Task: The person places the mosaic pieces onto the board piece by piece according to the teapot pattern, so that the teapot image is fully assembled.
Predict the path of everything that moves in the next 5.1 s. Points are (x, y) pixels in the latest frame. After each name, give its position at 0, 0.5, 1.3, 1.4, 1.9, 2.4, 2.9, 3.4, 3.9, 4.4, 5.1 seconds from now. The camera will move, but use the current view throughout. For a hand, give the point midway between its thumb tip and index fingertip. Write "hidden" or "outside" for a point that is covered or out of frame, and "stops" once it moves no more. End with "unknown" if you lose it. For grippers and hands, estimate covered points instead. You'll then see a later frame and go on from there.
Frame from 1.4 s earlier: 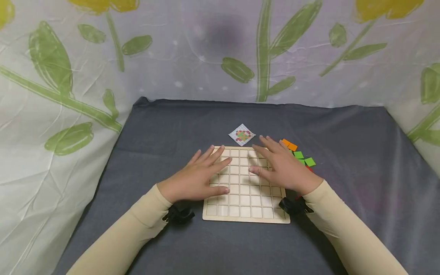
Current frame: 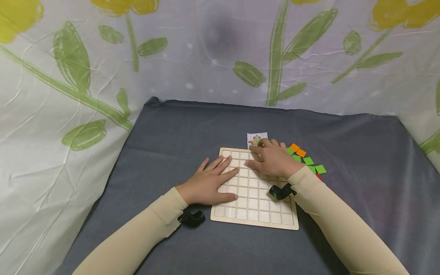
blue semicircle tile: hidden hidden (310, 197) (310, 197) (310, 197) (310, 197) (305, 195) (304, 190) (272, 167) (255, 154) (254, 157)
right hand: (242, 155) (241, 154) (291, 168) (296, 174) (307, 200) (303, 199) (296, 195) (294, 190) (268, 167) (251, 154) (249, 158)

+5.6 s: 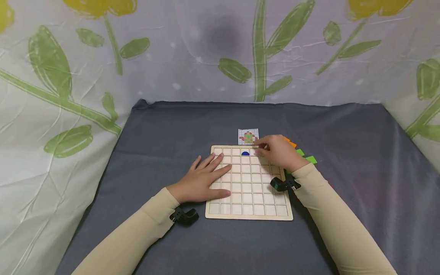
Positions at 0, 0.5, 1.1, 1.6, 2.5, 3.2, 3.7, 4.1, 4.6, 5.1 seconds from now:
orange square tile: (287, 140) (287, 140) (284, 139) (264, 140) (243, 161) stops
right hand: (249, 148) (275, 138) (277, 139) (258, 141) (238, 159) (239, 158) (262, 145) (272, 143) stops

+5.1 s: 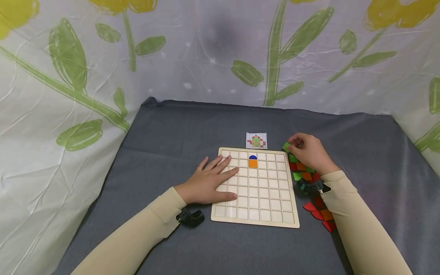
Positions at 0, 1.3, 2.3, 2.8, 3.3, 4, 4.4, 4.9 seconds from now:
red quarter-circle tile: (294, 167) hidden (292, 161) (268, 161) (262, 164) stops
right hand: (280, 146) (282, 162) (284, 160) (262, 160) (255, 163) (278, 159) (297, 171) (306, 175)

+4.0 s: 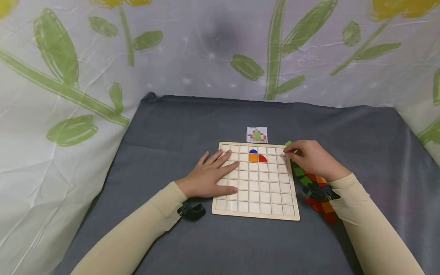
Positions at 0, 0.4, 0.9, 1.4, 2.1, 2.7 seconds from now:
red quarter-circle tile: hidden hidden (315, 170) (317, 169) (292, 162) (271, 155)
right hand: (279, 155) (297, 167) (307, 171) (308, 172) (299, 167) (265, 156)

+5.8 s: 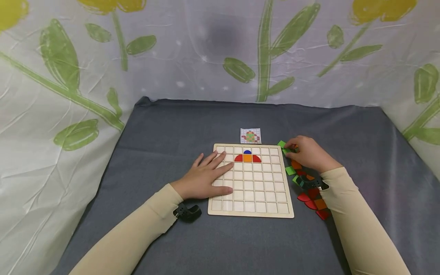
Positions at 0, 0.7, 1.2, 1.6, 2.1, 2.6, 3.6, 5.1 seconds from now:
green square tile: (286, 152) (289, 153) (289, 153) (269, 160) (259, 167) stops
green square tile: (282, 144) (282, 144) (282, 144) (282, 144) (282, 144) (282, 144) (283, 145) (251, 166)
right hand: (278, 152) (281, 154) (280, 155) (262, 162) (252, 168) (250, 169) (274, 147) (247, 167)

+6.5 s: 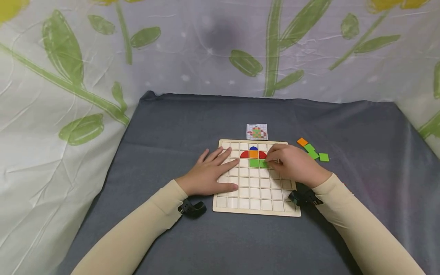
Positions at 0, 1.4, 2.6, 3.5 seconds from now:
green square tile: (309, 148) (307, 147) (244, 163) (244, 162)
right hand: (261, 164) (299, 151) (239, 164) (242, 167)

